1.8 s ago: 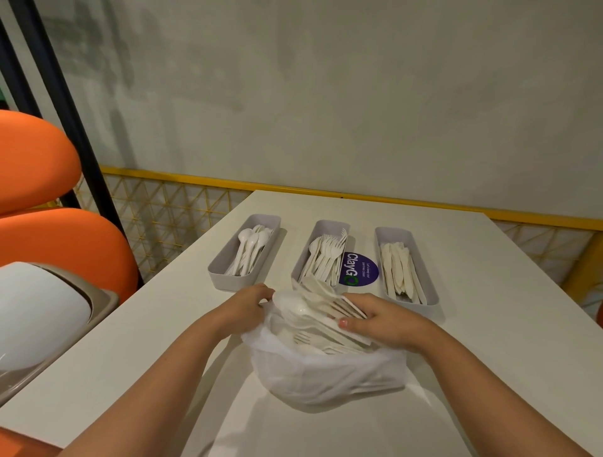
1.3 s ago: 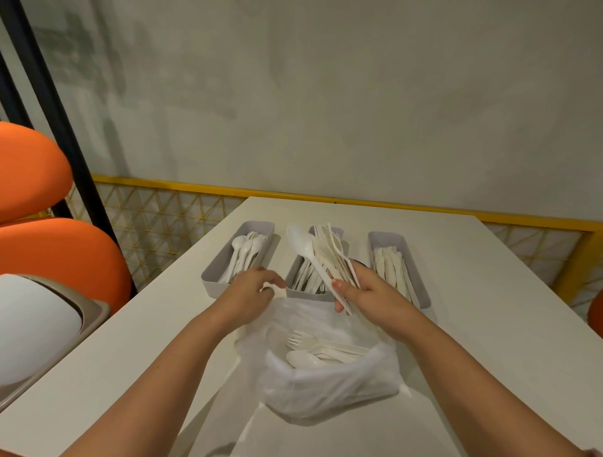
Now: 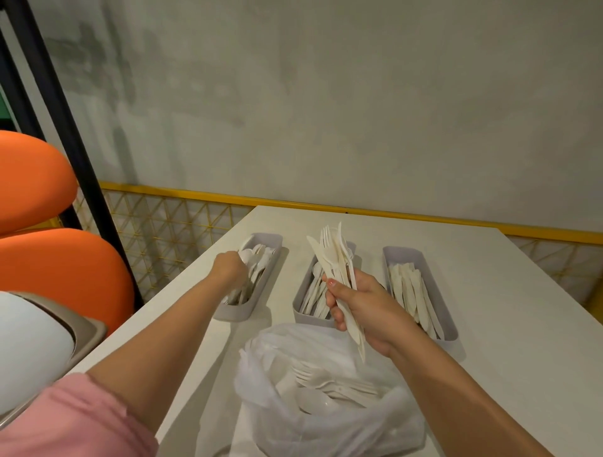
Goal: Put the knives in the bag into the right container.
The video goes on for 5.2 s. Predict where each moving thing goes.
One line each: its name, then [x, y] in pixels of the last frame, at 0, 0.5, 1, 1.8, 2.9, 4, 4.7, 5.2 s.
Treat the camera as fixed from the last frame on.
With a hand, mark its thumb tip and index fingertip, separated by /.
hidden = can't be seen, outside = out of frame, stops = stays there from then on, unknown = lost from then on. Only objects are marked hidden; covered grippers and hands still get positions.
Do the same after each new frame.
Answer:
bunch of white plastic cutlery: [339, 278] [336, 276] [342, 277] [359, 267] [387, 255] [478, 240] [475, 242] [451, 244]
white plastic knives: hidden hidden hidden [330, 260] [353, 265] [410, 285] [424, 297] hidden
left hand: [236, 262]/[235, 267] [240, 275]/[237, 271] [323, 246]/[323, 267] [362, 253]/[352, 266] [351, 226]/[366, 236] [417, 286]/[419, 288] [449, 290]/[461, 295] [463, 226]/[457, 249]
right hand: [325, 279]/[319, 280] [321, 275]/[310, 276] [325, 273]/[312, 275] [343, 272]/[328, 257] [369, 258]/[363, 253] [465, 237]/[451, 235] [462, 237]/[446, 237] [443, 244]/[427, 249]

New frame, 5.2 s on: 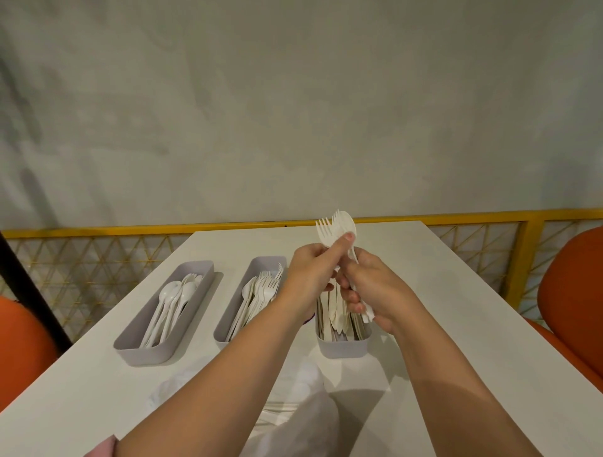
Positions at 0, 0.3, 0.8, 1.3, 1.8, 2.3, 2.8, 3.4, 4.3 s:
bunch of white plastic cutlery: [344, 250] [340, 253] [338, 254] [339, 257] [331, 268] [327, 274] [316, 272] [254, 267] [164, 300]
white plastic forks: hidden hidden [314, 240] [314, 241] [249, 269] [258, 293] hidden hidden hidden
left hand: [349, 231]/[351, 254] [331, 235]/[339, 250] [324, 242]/[334, 249] [328, 247]/[345, 253] [248, 280]/[256, 284] [255, 306]/[256, 306] [293, 282]/[298, 283] [239, 297]/[247, 306] [142, 318]/[148, 320]
right hand: [336, 251]/[325, 258] [328, 256]/[325, 263] [318, 262]/[324, 258] [325, 255]/[318, 267] [326, 262]/[313, 267] [326, 277]/[309, 278] [311, 273]/[302, 275] [262, 292]/[254, 291] [231, 360]/[225, 362]

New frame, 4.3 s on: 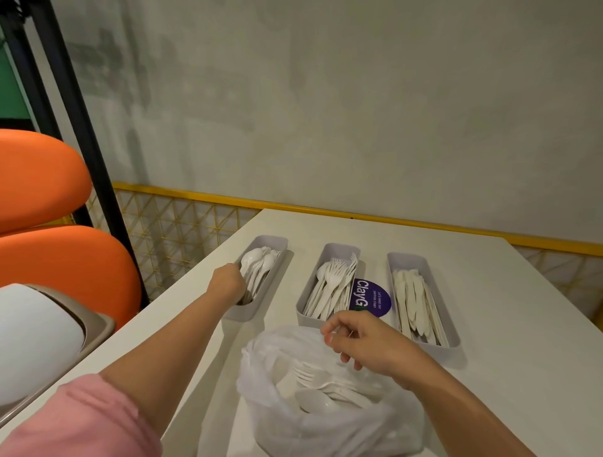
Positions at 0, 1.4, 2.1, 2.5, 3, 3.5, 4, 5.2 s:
white plastic bag: [328, 398] [334, 411] [338, 410] [338, 400] stops
bunch of white plastic forks and spoons: [332, 388] [327, 374] [357, 341] [356, 313] [339, 288] [312, 282] [305, 277] [273, 272]
left hand: [230, 277]/[232, 280] [310, 411]/[324, 338] [312, 411]/[323, 338] [353, 340]/[349, 333] [343, 298]/[359, 314] [316, 285]/[332, 294] [308, 281]/[320, 288] [283, 263]/[299, 263]
right hand: [324, 334]/[317, 334] [334, 388]/[340, 392] [340, 333]/[340, 346] [344, 288]/[332, 296] [331, 278]/[324, 292] [328, 281]/[321, 285] [321, 272]/[316, 284] [323, 283]/[331, 291]

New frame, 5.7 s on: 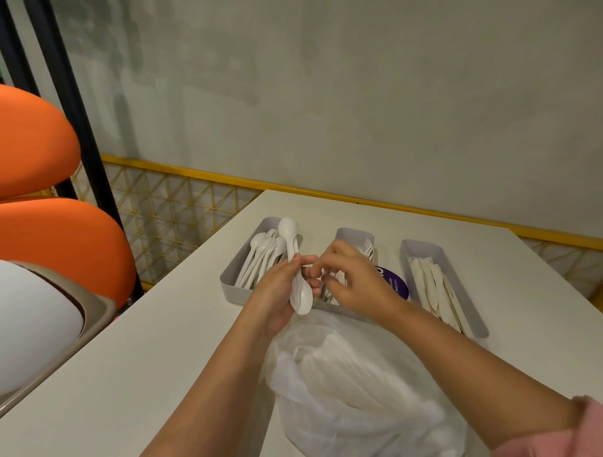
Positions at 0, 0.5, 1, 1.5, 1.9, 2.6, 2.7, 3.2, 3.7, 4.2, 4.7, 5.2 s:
white plastic bag: [360, 388] [360, 388] [360, 388] [360, 388] [360, 388] [360, 388] [360, 388] [360, 388] [360, 388] [360, 388] [355, 416] [354, 410]
bunch of white plastic forks and spoons: [295, 266] [292, 275] [307, 261] [318, 262] [311, 260] [291, 241] [285, 240] [258, 250] [262, 256] stops
bunch of white plastic cutlery: hidden hidden hidden hidden hidden hidden hidden hidden hidden hidden [354, 403] [341, 382]
left hand: [301, 254]/[322, 261] [297, 256]/[314, 257] [313, 266]/[329, 266] [317, 252]/[342, 269] [311, 252]/[333, 276] [245, 240]/[262, 242] [228, 244]/[238, 237] [221, 280]/[227, 250] [221, 278]/[226, 251] [301, 277]/[307, 275] [342, 357]/[348, 350] [326, 414]/[336, 326]
right hand: [323, 277]/[312, 275] [301, 312]/[297, 312] [318, 242]/[319, 237] [332, 230]/[331, 226] [319, 228]/[314, 235] [310, 213]/[306, 214] [307, 212]/[304, 211] [267, 234]/[267, 223] [273, 240]/[271, 229] [308, 308]/[303, 305] [367, 428]/[340, 387] [365, 409]/[382, 404]

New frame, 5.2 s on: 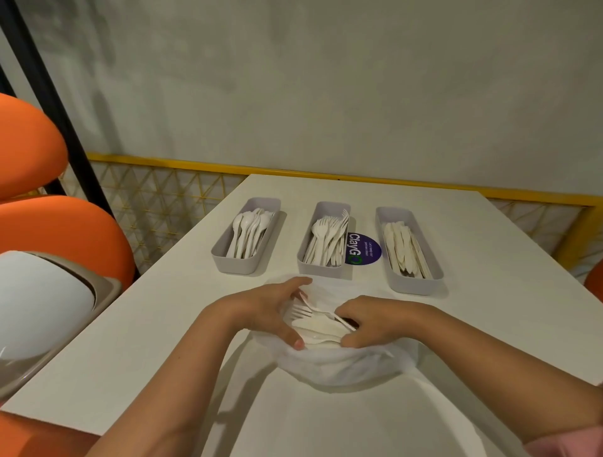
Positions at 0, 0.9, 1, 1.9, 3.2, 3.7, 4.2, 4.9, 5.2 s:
white plastic bag: [334, 349] [338, 330] stops
bunch of white plastic cutlery: [318, 322] [349, 250] [348, 247] [307, 260] [276, 252] [278, 247] [317, 242] [407, 246] [405, 247]
white plastic spoon: hidden hidden hidden hidden hidden [264, 228] [293, 238] [313, 235] [310, 237]
left hand: [306, 347]/[314, 281] [315, 294]/[318, 280] [315, 262]/[318, 269] [307, 236]/[326, 245] [280, 226]/[288, 234] [277, 221]/[291, 226] [306, 223]/[329, 229] [323, 218]/[337, 231] [307, 215]/[330, 233]
right hand: [338, 341]/[351, 335] [343, 255]/[333, 244] [339, 251]/[329, 240] [327, 243]/[321, 248] [324, 242]/[321, 231] [281, 239]/[287, 246] [316, 234]/[320, 247] [414, 243]/[415, 244] [414, 237]/[413, 244]

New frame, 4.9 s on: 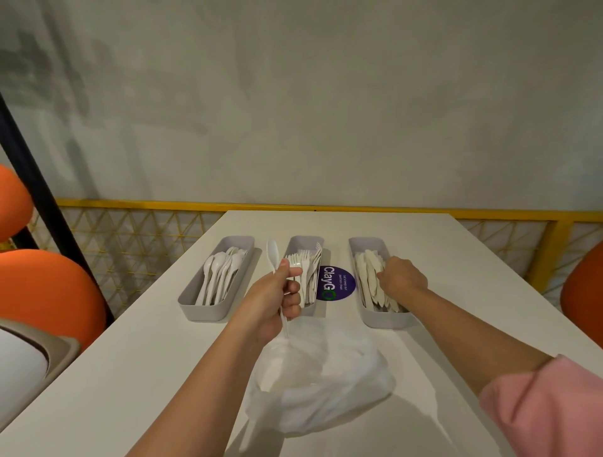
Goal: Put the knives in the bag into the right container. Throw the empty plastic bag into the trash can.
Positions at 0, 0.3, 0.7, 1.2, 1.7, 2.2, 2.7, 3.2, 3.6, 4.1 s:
white plastic bag: [318, 377] [318, 377] [318, 377] [318, 377] [318, 377] [318, 377] [318, 377] [313, 397] [305, 371] [305, 343]
white plastic spoon: [278, 278] [275, 280] [266, 274] [215, 253] [226, 264] [228, 269] hidden hidden hidden hidden
left hand: [287, 259]/[302, 272] [272, 258]/[295, 275] [273, 278]/[275, 281] [219, 254]/[220, 242] [230, 268]/[224, 268] [215, 275]/[223, 269] [255, 285]/[264, 282] [292, 380]/[295, 355] [277, 400]/[294, 337] [293, 370]/[289, 327]
right hand: [384, 275]/[387, 275] [384, 268]/[385, 275] [322, 268]/[318, 260] [236, 297]/[228, 279] [234, 303]/[221, 288] [237, 302]/[223, 285] [266, 290]/[261, 296] [312, 413]/[291, 377] [312, 381]/[322, 376] [324, 343]/[338, 350]

